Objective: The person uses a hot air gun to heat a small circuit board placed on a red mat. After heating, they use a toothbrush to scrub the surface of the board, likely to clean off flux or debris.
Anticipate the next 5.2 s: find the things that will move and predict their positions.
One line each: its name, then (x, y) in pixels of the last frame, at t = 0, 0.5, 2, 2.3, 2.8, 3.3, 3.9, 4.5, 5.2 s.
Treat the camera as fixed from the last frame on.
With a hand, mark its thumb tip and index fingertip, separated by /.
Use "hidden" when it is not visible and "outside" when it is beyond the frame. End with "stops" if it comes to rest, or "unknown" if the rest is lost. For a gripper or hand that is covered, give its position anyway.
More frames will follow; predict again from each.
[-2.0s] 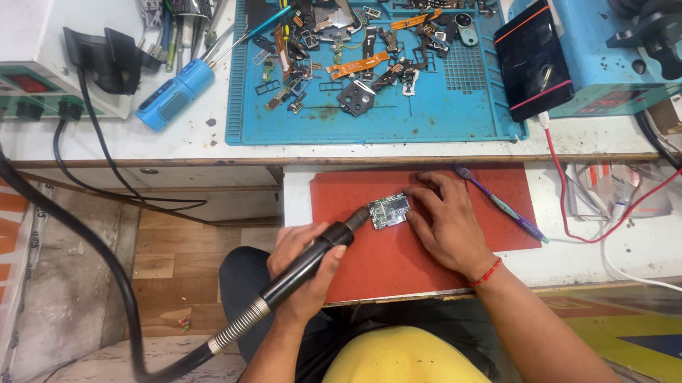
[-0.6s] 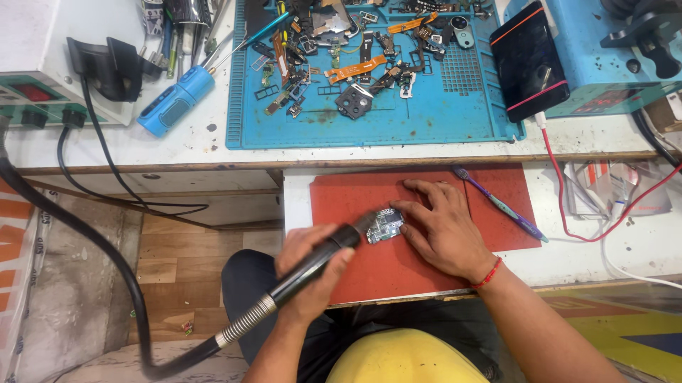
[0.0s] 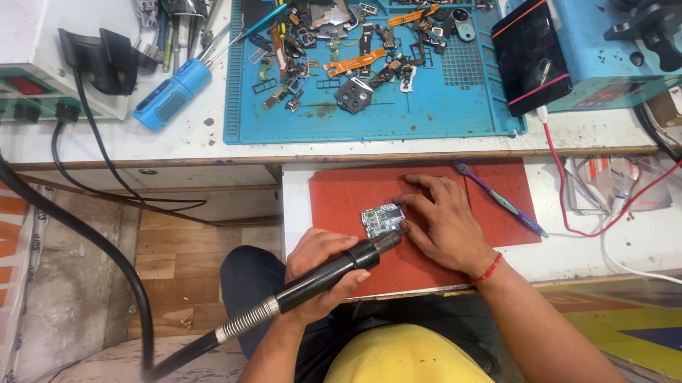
black hot air gun: (314, 282) (296, 283) (291, 271) (293, 273) (290, 278) (299, 278) (299, 275) (291, 274) (301, 279)
small circuit board: (383, 220) (392, 216) (396, 215) (398, 208) (394, 208) (388, 213) (385, 223) (385, 220) (384, 211)
left hand: (370, 276)/(355, 245) (347, 258)/(336, 237) (334, 240)/(323, 229) (340, 244)/(328, 229) (341, 249)/(328, 231) (354, 260)/(341, 239) (347, 245)/(330, 228) (344, 251)/(333, 232) (355, 264)/(341, 242)
right hand: (405, 224)/(399, 200) (394, 244)/(415, 225) (412, 231)/(397, 197) (418, 218)/(406, 191) (414, 211)/(409, 185) (411, 215)/(401, 192) (405, 224)/(396, 200) (407, 222)/(404, 199) (404, 226)/(393, 195)

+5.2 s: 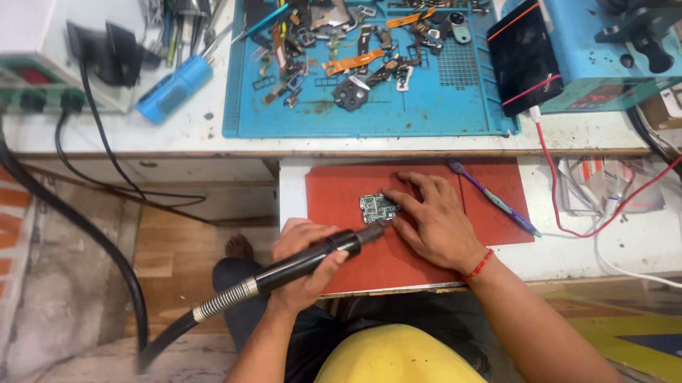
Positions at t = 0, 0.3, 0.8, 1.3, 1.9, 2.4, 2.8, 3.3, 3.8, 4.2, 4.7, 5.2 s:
black hot air gun: (294, 267) (283, 267) (286, 264) (284, 264) (294, 270) (299, 271) (280, 265) (284, 260) (283, 260) (295, 276) (294, 273) (300, 271)
left hand: (347, 255)/(336, 234) (335, 242)/(325, 228) (334, 241)/(323, 226) (329, 235)/(315, 222) (347, 256)/(336, 235) (354, 260)/(341, 235) (328, 234)/(316, 222) (326, 233)/(312, 218) (326, 230)/(314, 214) (350, 260)/(335, 234) (348, 254)/(336, 228) (353, 260)/(341, 231)
right hand: (398, 223)/(389, 192) (399, 217)/(389, 188) (402, 223)/(394, 191) (408, 218)/(400, 185) (407, 211)/(399, 187) (405, 211)/(399, 187) (405, 212)/(398, 189) (405, 212)/(399, 188) (404, 213)/(398, 189) (403, 212)/(398, 189) (399, 219)/(393, 194) (397, 222)/(391, 198)

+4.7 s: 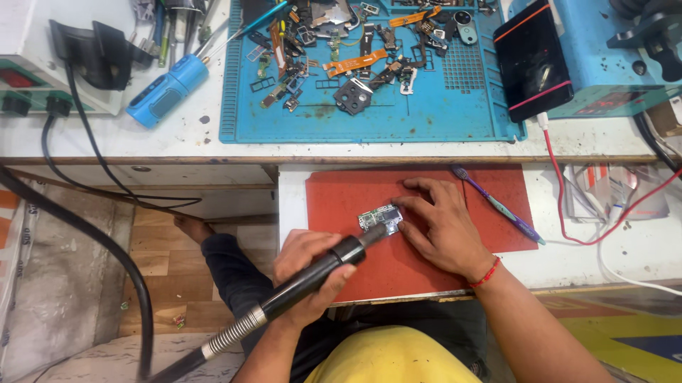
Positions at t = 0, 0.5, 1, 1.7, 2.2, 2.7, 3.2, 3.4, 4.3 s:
left hand: (353, 267)/(339, 240) (358, 272)/(344, 243) (355, 263)/(340, 237) (355, 272)/(339, 244) (350, 268)/(335, 243) (350, 266)/(337, 246) (348, 264)/(335, 241) (341, 261)/(325, 241) (348, 255)/(329, 233)
right hand: (403, 226)/(397, 200) (401, 229)/(394, 205) (402, 232)/(393, 205) (403, 223)/(405, 199) (413, 214)/(399, 191) (407, 234)/(392, 200) (404, 234)/(392, 198) (400, 233)/(399, 190) (405, 239)/(394, 205)

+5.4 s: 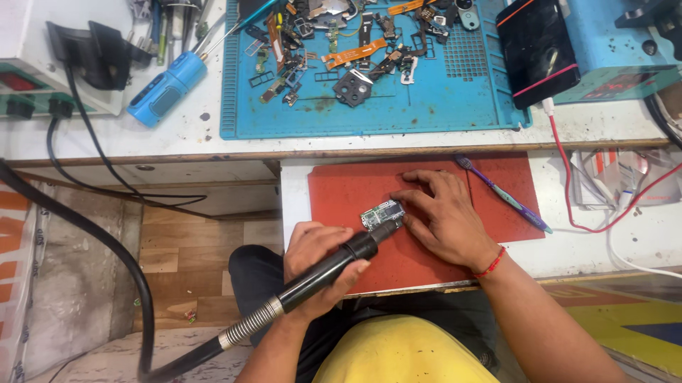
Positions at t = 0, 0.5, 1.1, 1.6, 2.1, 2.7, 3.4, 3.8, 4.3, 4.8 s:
black hot air gun: (313, 280) (308, 278) (297, 273) (296, 273) (288, 274) (293, 275) (290, 276) stops
left hand: (366, 265)/(349, 234) (362, 263)/(345, 235) (345, 244)/(325, 226) (347, 245)/(327, 227) (338, 243)/(322, 227) (349, 259)/(338, 239) (342, 253)/(331, 238) (341, 256)/(328, 238) (326, 243)/(315, 231) (332, 244)/(317, 228)

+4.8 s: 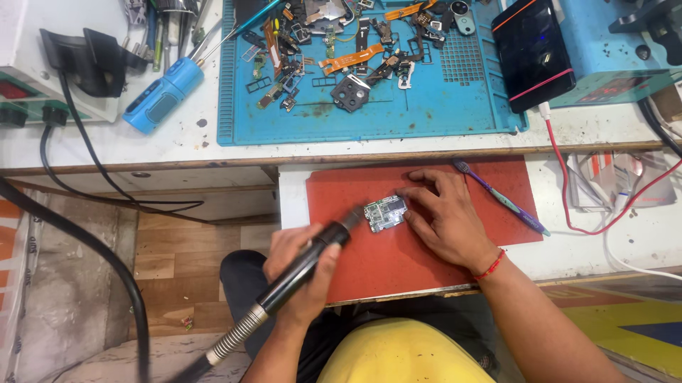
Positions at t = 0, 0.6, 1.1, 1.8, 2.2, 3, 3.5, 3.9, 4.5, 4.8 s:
black hot air gun: (288, 279) (296, 286) (305, 287) (298, 278) (293, 276) (291, 272) (293, 275) (307, 282) (285, 273) (298, 277)
left hand: (334, 247)/(318, 231) (348, 268)/(337, 245) (359, 273)/(346, 247) (353, 260)/(334, 235) (343, 246)/(322, 229) (344, 242)/(332, 232) (344, 248)/(327, 228) (360, 265)/(344, 237) (334, 239)/(319, 224) (354, 258)/(339, 233)

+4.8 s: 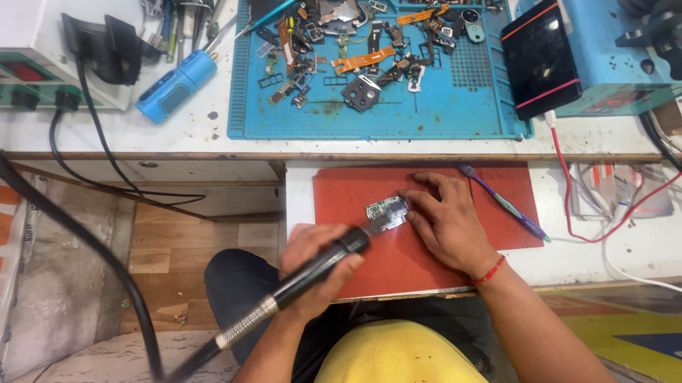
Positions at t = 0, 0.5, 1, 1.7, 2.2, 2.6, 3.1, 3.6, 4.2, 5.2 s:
black hot air gun: (305, 277) (301, 280) (306, 283) (297, 278) (298, 279) (292, 272) (297, 274) (306, 273) (288, 276) (284, 271)
left hand: (362, 260)/(347, 234) (354, 257)/(340, 237) (363, 270)/(348, 242) (355, 256)/(339, 236) (355, 259)/(343, 241) (339, 241)/(326, 229) (344, 246)/(326, 227) (358, 253)/(340, 232) (338, 242)/(326, 227) (332, 241)/(322, 228)
right hand: (411, 216)/(403, 193) (400, 230)/(398, 198) (405, 231)/(403, 197) (408, 232)/(401, 200) (406, 228)/(397, 195) (408, 225)/(398, 198) (416, 216)/(411, 192) (406, 229)/(396, 203) (407, 223)/(406, 200) (412, 218)/(405, 194)

